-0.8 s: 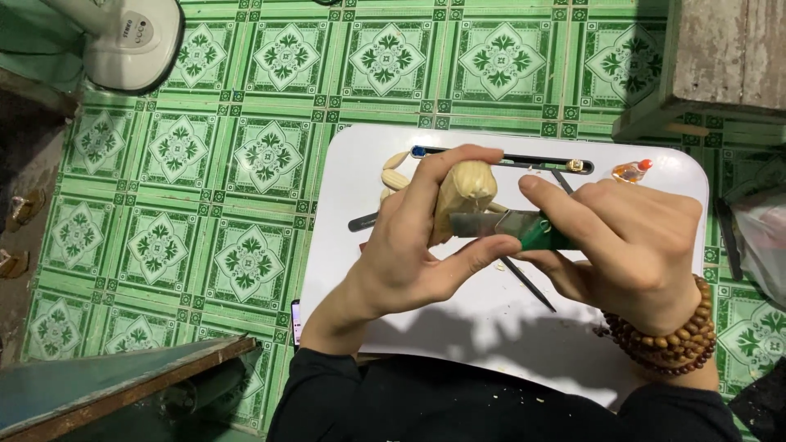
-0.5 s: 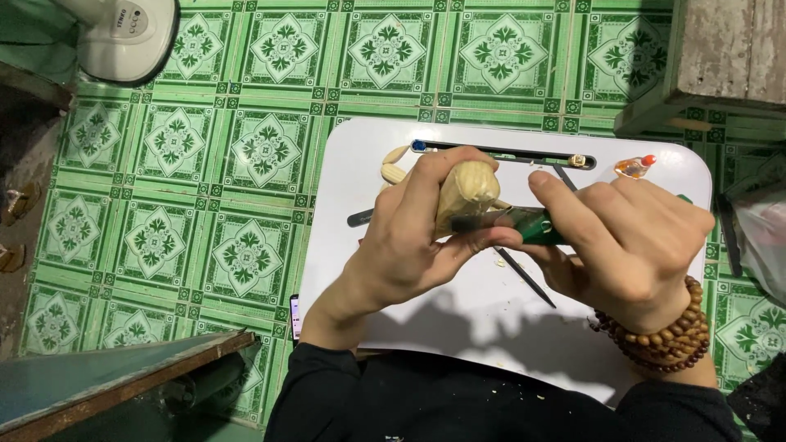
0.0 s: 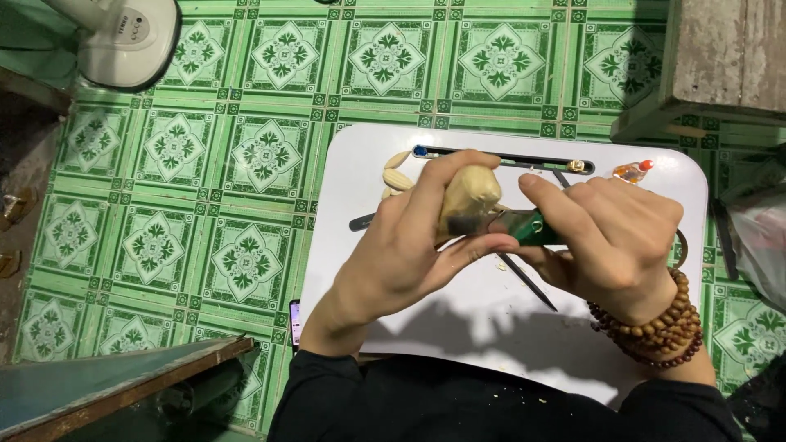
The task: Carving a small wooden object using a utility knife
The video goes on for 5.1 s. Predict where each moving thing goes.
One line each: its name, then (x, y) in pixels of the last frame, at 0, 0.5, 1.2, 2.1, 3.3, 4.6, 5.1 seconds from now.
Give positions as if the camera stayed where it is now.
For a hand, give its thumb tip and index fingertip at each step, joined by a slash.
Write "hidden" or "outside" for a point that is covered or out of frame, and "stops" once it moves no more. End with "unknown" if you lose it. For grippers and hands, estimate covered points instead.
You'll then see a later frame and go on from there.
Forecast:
pale wooden block: (468, 198) (470, 201) (483, 199) (469, 197) (488, 191) (479, 195) (480, 200)
green utility knife: (540, 228) (542, 227) (553, 230) (558, 231) (558, 228) (591, 220) (556, 232)
left hand: (509, 251)/(488, 167) (509, 245)/(475, 174) (523, 252)/(495, 165) (519, 250)/(503, 160) (523, 241)/(503, 160) (499, 223)/(496, 154) (519, 251)/(505, 167)
right hand: (509, 247)/(530, 177) (506, 246)/(535, 175) (519, 249)/(540, 176) (534, 251)/(538, 178) (521, 244)/(544, 173) (568, 240)/(589, 162) (524, 253)/(540, 177)

